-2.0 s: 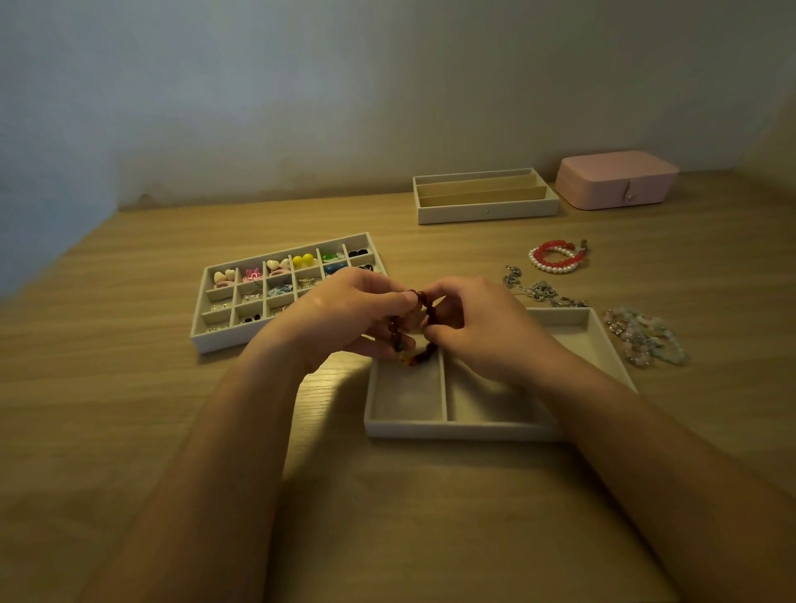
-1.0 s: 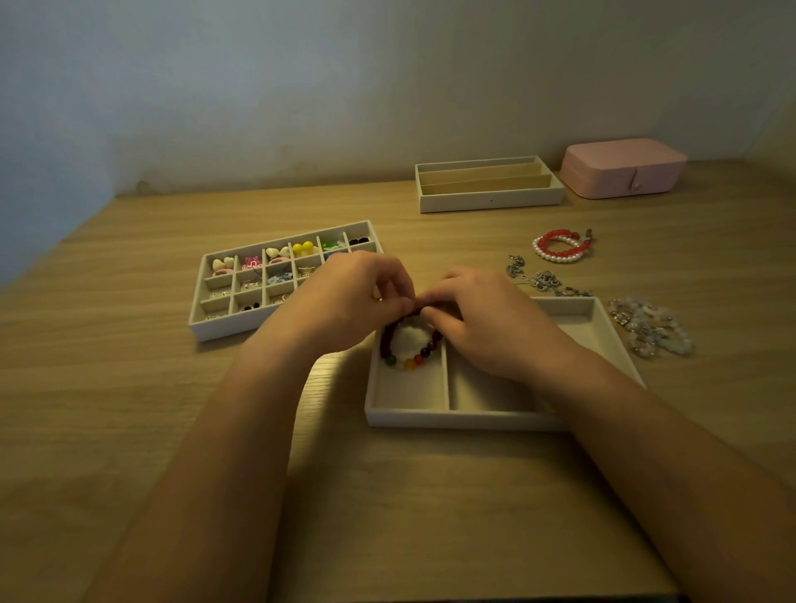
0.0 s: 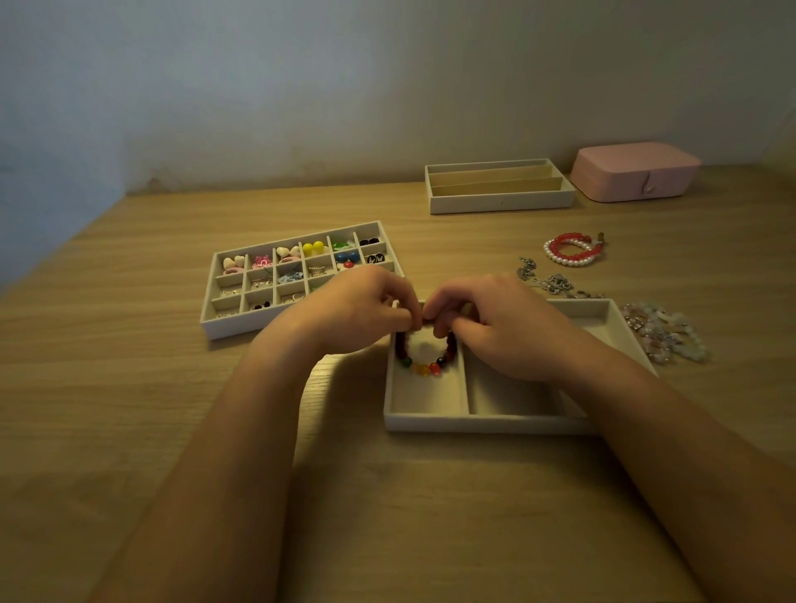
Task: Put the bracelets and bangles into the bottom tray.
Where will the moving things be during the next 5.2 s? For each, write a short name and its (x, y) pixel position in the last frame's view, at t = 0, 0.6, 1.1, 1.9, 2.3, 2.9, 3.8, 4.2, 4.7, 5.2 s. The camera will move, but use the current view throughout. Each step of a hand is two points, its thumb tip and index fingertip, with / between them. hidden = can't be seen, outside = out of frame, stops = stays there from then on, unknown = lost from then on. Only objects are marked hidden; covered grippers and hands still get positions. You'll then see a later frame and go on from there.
pale pink crystal charm bracelet: (648, 333) (660, 335) (671, 336) (730, 286) (745, 274) (608, 262) (451, 296) (438, 323) (423, 331) (421, 348)
left hand: (414, 315)/(425, 327) (439, 282)/(454, 289) (639, 270)/(657, 284) (681, 304)/(673, 264) (724, 269)/(689, 243) (584, 231)/(577, 214) (396, 216)/(434, 235) (426, 259)/(443, 279) (412, 286)/(425, 279) (407, 299)/(422, 285)
right hand: (447, 314)/(417, 316) (520, 252)/(498, 246) (646, 342)/(654, 321) (713, 229)/(700, 207) (701, 211)/(702, 188) (576, 281)/(561, 235) (397, 266)/(392, 268) (426, 286)/(405, 255) (440, 317)/(430, 311) (421, 335)/(418, 319)

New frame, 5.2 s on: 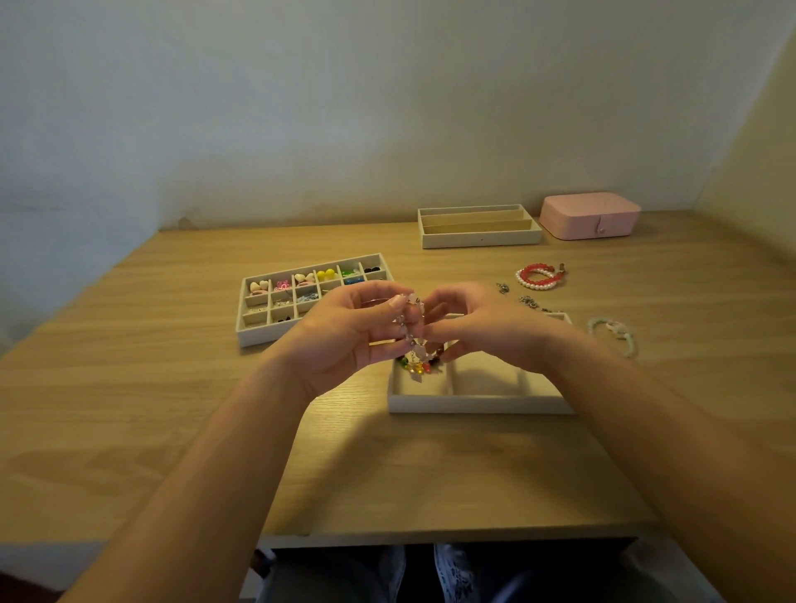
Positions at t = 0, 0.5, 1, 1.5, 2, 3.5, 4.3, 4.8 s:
pale pink crystal charm bracelet: (415, 336) (413, 339) (417, 354) (423, 379) stops
left hand: (405, 304)/(416, 296) (407, 305)/(417, 296) (403, 337)/(403, 329) (414, 358)/(415, 350) (413, 363)/(425, 351) (397, 372)/(417, 385) (416, 360)/(424, 351) (414, 346)/(422, 342)
right hand: (416, 335)/(413, 324) (424, 339)/(417, 326) (435, 347)/(432, 339) (424, 367)/(426, 362) (424, 361)/(424, 361) (430, 361)/(430, 363) (417, 352)/(418, 353) (423, 353)/(419, 353)

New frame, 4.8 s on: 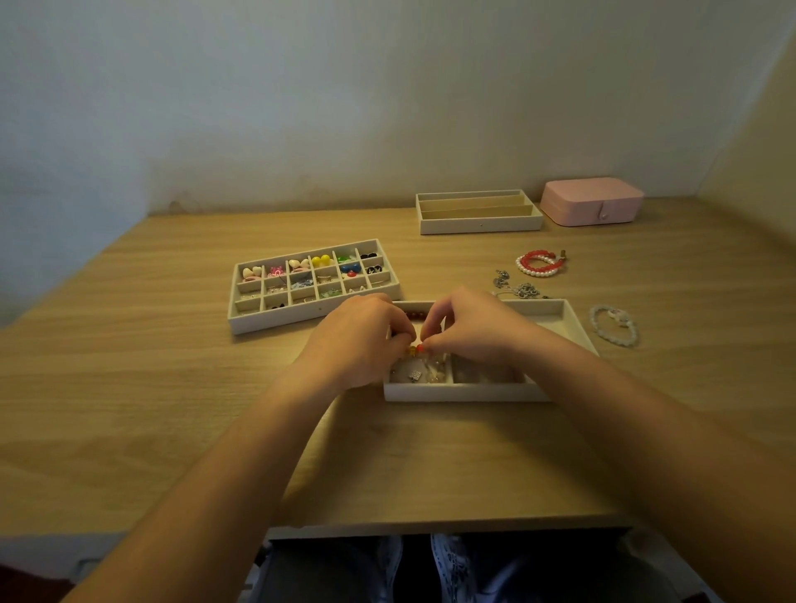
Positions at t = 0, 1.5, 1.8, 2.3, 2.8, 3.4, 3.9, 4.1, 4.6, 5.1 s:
pale blue translucent bead bracelet: (614, 326) (613, 288) (573, 255) (496, 270) (487, 286) (486, 328) stops
left hand: (412, 335)/(419, 331) (568, 283)/(575, 258) (564, 265)/(553, 235) (481, 273)/(477, 265) (469, 294)/(477, 272) (471, 345)/(488, 333) (448, 324)/(471, 335) (448, 324)/(470, 332) (452, 312)/(470, 318) (503, 267)/(511, 261)
right hand: (421, 342)/(417, 341) (610, 261)/(604, 271) (570, 232)/(546, 233) (495, 269)/(487, 259) (494, 285)/(486, 280) (504, 312)/(469, 292) (506, 322)/(475, 331) (503, 320)/(482, 337) (512, 302)/(487, 311) (566, 271)/(547, 261)

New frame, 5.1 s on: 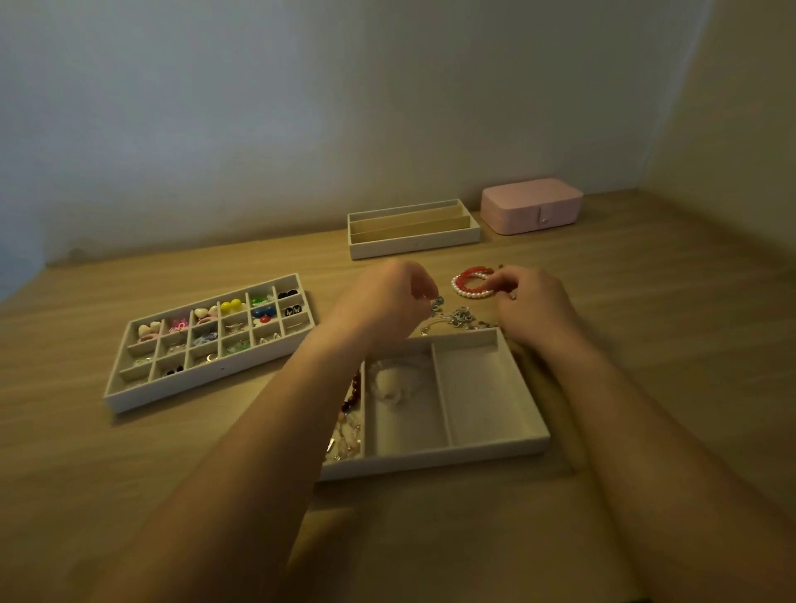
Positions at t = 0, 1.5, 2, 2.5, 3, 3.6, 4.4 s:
bright red bead bracelet: (476, 280) (393, 340) (399, 338) (393, 338) (397, 360) (396, 409) (394, 412)
left hand: (425, 298)/(436, 288) (382, 322)/(378, 300) (401, 367)/(400, 334) (369, 339)/(378, 316) (372, 350)/(381, 335) (387, 390)/(389, 380) (387, 390)/(390, 378)
right hand: (501, 291)/(480, 281) (404, 325)/(401, 333) (412, 313)/(407, 319) (408, 331)/(403, 327) (409, 343)/(409, 344) (409, 383)/(407, 378) (400, 389)/(401, 384)

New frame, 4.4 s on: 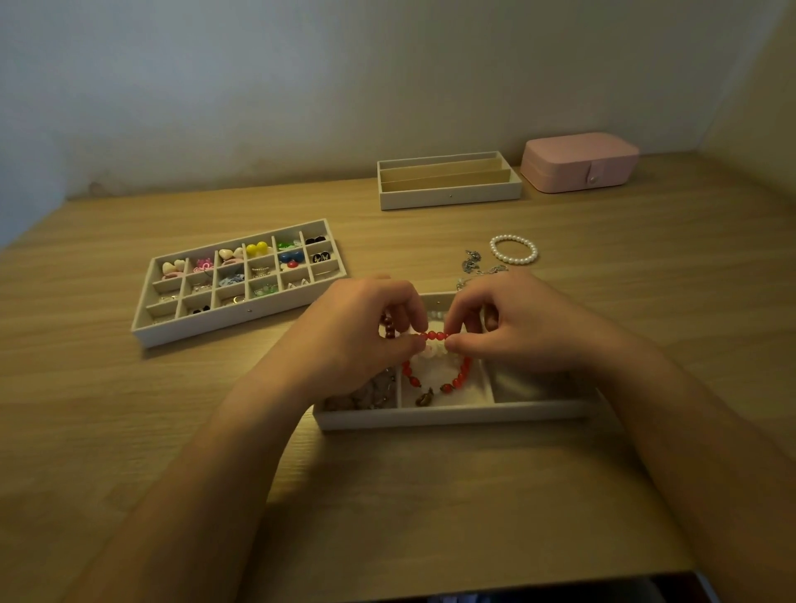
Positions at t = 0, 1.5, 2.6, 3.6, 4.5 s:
bright red bead bracelet: (437, 364) (439, 378) stops
white pearl bracelet: (514, 250) (514, 250) (514, 250) (511, 239) (514, 296)
left hand: (425, 343)/(430, 330) (435, 341)/(431, 327) (406, 317)/(390, 281) (479, 212)/(487, 207) (493, 286)/(498, 275)
right hand: (438, 343)/(440, 338) (439, 351)/(431, 331) (501, 287)/(495, 283) (518, 237)/(509, 224) (533, 290)/(525, 264)

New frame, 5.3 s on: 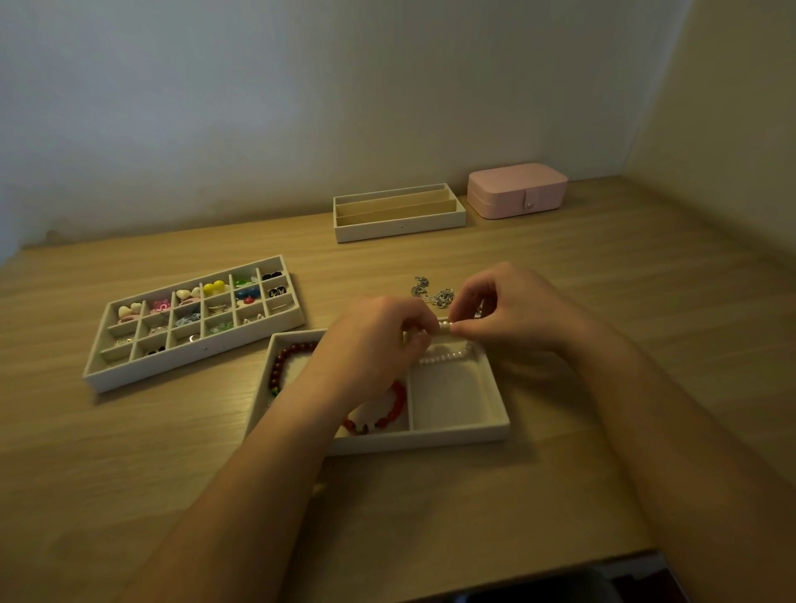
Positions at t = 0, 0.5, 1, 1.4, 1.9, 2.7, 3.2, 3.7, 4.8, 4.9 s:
thin silver bangle: (423, 308) (423, 308) (418, 312) (414, 315) (446, 276) (440, 291) (451, 357) (453, 393) (454, 400) (454, 400)
left hand: (429, 334)/(444, 325) (413, 344)/(440, 357) (407, 301)/(422, 295) (419, 303)/(410, 295) (442, 260)/(443, 259) (434, 311)/(432, 300) (433, 355)/(417, 343) (447, 407)/(446, 389) (409, 371)/(426, 378) (368, 348)/(381, 343)
right hand: (446, 329)/(447, 321) (466, 334)/(447, 354) (462, 287)/(448, 299) (471, 285)/(451, 287) (448, 278)/(443, 256) (457, 284)/(457, 253) (468, 357)/(467, 318) (457, 387)/(457, 371) (462, 377)/(462, 374) (468, 365)/(473, 352)

